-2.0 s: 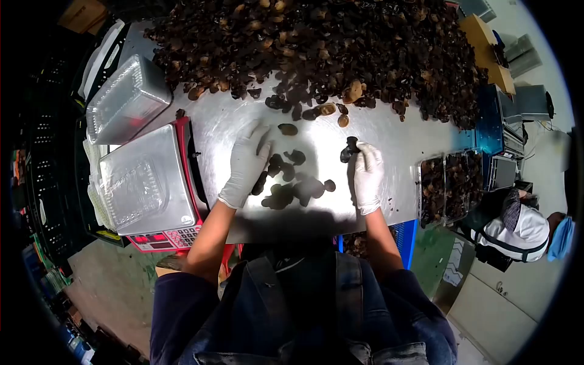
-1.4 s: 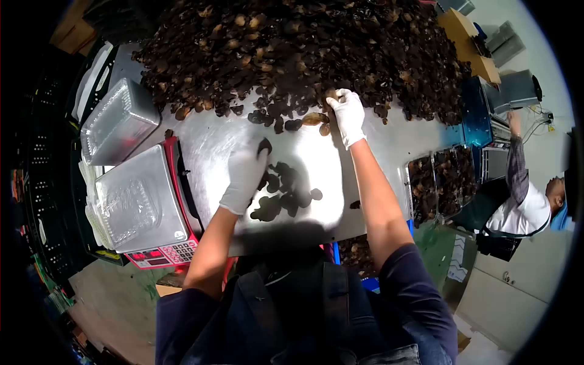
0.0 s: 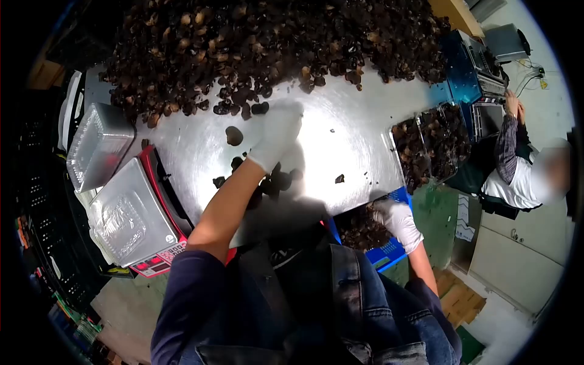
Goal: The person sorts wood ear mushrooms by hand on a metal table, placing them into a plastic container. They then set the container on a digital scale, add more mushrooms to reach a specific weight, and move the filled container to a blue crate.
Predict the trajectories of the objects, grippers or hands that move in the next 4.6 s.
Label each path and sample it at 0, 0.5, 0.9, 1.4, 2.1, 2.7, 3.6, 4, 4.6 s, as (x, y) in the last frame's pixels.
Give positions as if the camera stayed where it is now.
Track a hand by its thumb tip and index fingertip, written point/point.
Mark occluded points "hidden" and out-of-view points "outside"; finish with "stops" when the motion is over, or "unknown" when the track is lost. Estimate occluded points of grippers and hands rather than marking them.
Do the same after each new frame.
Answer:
handful of wood ear mushrooms: (267, 182) (267, 182) (267, 182) (267, 182) (267, 182) (267, 182) (267, 182) (245, 185) (253, 176)
left hand: (296, 117)/(297, 115) (232, 169)/(227, 162) (242, 168)/(233, 153) (220, 109)/(218, 101) (216, 117)/(209, 115) (230, 116)/(224, 120) (224, 141)/(222, 133) (223, 167)/(225, 162) (222, 99)/(210, 92)
right hand: (377, 215)/(376, 207) (363, 190)/(369, 174) (288, 124)/(285, 117) (266, 131)/(268, 127) (283, 133)/(277, 129) (274, 125)/(275, 117) (306, 143)/(308, 128) (237, 166)/(230, 156) (262, 101)/(257, 90)

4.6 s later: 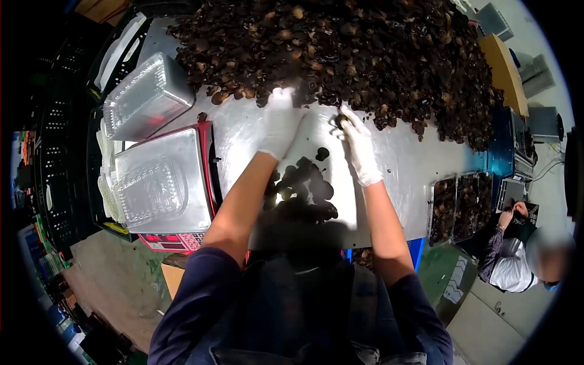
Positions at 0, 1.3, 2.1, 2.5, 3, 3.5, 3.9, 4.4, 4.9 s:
handful of wood ear mushrooms: (301, 190) (301, 190) (301, 190) (301, 190) (301, 190) (301, 190) (301, 190) (290, 185) (312, 196)
left hand: (304, 106)/(294, 94) (307, 90)/(306, 85) (303, 120)/(297, 116) (294, 179)/(298, 172) (316, 141)/(314, 139) (305, 171)/(314, 159) (317, 164)/(320, 159) (336, 202)/(336, 191) (330, 123)/(329, 111)
right hand: (343, 123)/(340, 110) (347, 148)/(346, 145) (341, 136)/(342, 131) (383, 245)/(382, 234) (353, 169)/(353, 166) (308, 116)/(306, 115) (355, 129)/(356, 127) (412, 219)/(415, 213) (394, 215)/(412, 201)

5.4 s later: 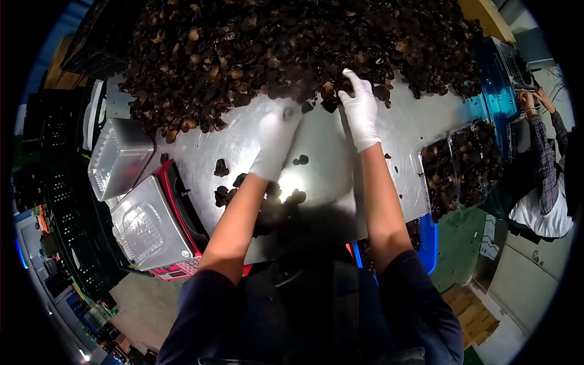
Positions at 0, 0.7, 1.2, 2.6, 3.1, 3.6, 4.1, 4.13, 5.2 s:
handful of wood ear mushrooms: (274, 203) (274, 203) (281, 198) (285, 194) stops
left hand: (295, 121)/(293, 117) (278, 137)/(277, 132) (281, 179)/(282, 170) (291, 97)/(292, 86) (291, 141)/(282, 125) (281, 126)/(278, 124) (282, 152)/(277, 144) (282, 150)/(276, 142) (319, 160)/(316, 147)
right hand: (342, 93)/(345, 75) (337, 129)/(337, 121) (301, 170)/(301, 153) (313, 108)/(312, 89) (347, 110)/(352, 99) (318, 124)/(321, 102) (381, 215)/(394, 195) (390, 227)/(404, 211) (368, 212)/(377, 195)

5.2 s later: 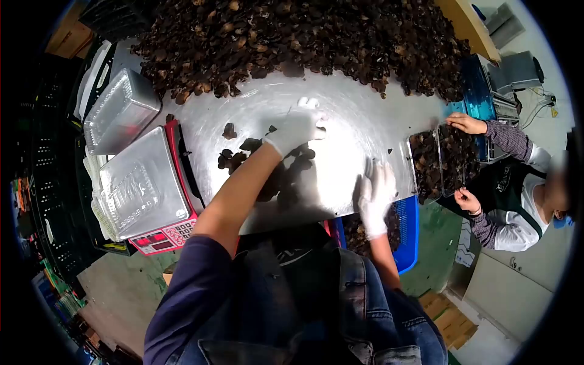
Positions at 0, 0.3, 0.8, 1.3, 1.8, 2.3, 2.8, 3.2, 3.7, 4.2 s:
handful of wood ear mushrooms: (287, 175) (280, 169) (291, 160) stops
left hand: (325, 131)/(323, 120) (288, 153)/(292, 138) (310, 118)/(300, 91) (308, 111)/(293, 81) (302, 101)/(300, 91) (308, 89)/(307, 80) (310, 81)/(307, 73) (311, 95)/(312, 93) (336, 93)/(340, 84) (303, 125)/(312, 122)
right hand: (368, 178)/(377, 162) (288, 164)/(295, 138) (336, 95)/(345, 80) (357, 104)/(372, 90) (352, 91)/(360, 80) (337, 87)/(347, 74) (343, 129)/(344, 120) (326, 106)/(332, 98) (338, 129)/(343, 108) (376, 89)/(387, 76)

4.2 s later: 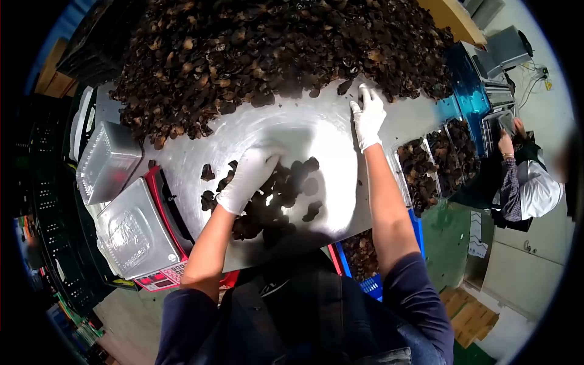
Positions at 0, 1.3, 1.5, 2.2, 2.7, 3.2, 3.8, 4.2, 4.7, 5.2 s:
handful of wood ear mushrooms: (276, 190) (245, 183) (247, 178) (117, 229) (126, 236) stops
handful of wood ear mushrooms: hidden (255, 228) (255, 228) (255, 228) (255, 228) (242, 211) (242, 180) (108, 245) (109, 241) (115, 244)
left hand: (275, 159)/(285, 154) (250, 207)/(227, 157) (252, 194)/(236, 161) (108, 245)/(98, 240) (125, 257)/(99, 239) (255, 235)/(212, 194) (240, 183)/(236, 176) (118, 247)/(104, 235) (124, 257)/(99, 242) (110, 264)/(94, 249)
right hand: (353, 103)/(363, 86) (249, 205)/(236, 165) (250, 189)/(231, 166) (118, 240)/(99, 232) (141, 239)/(122, 218) (262, 217)/(249, 187) (250, 183)/(238, 169) (118, 245)/(102, 238) (109, 249)/(99, 241) (227, 207)/(212, 182)

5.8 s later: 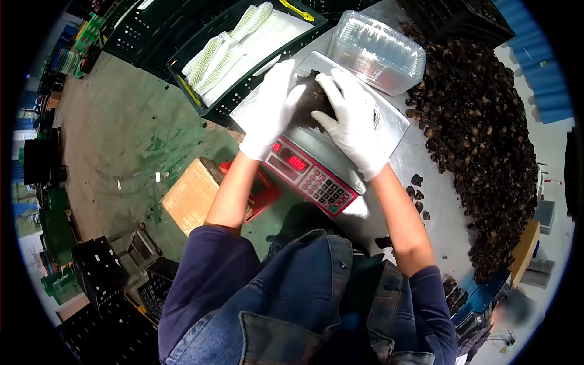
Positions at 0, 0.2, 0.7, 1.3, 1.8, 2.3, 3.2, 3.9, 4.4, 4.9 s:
clear plastic tray: (324, 108) (324, 108) (324, 108) (324, 108) (343, 115) (344, 116) (344, 116) (347, 122) (437, 237) (445, 311)
handful of wood ear mushrooms: (310, 99) (325, 95) (346, 110) (338, 112) (345, 114) (358, 118) (358, 118) (350, 122) (441, 240) (447, 312)
left hand: (301, 89)/(291, 65) (320, 86)/(315, 67) (320, 87)/(316, 73) (250, 74)/(253, 69) (299, 90)/(293, 81) (392, 216)/(403, 196) (346, 119)/(356, 101) (297, 91)/(301, 83) (447, 195)/(453, 190) (466, 294)/(469, 290)
right hand: (318, 113)/(325, 80) (326, 119)/(326, 105) (369, 130)/(372, 117) (396, 217)/(406, 196) (387, 143)/(399, 128) (423, 194)/(430, 181) (376, 127)/(381, 109) (391, 134)/(392, 137) (442, 265)/(440, 262) (434, 330)/(433, 329)

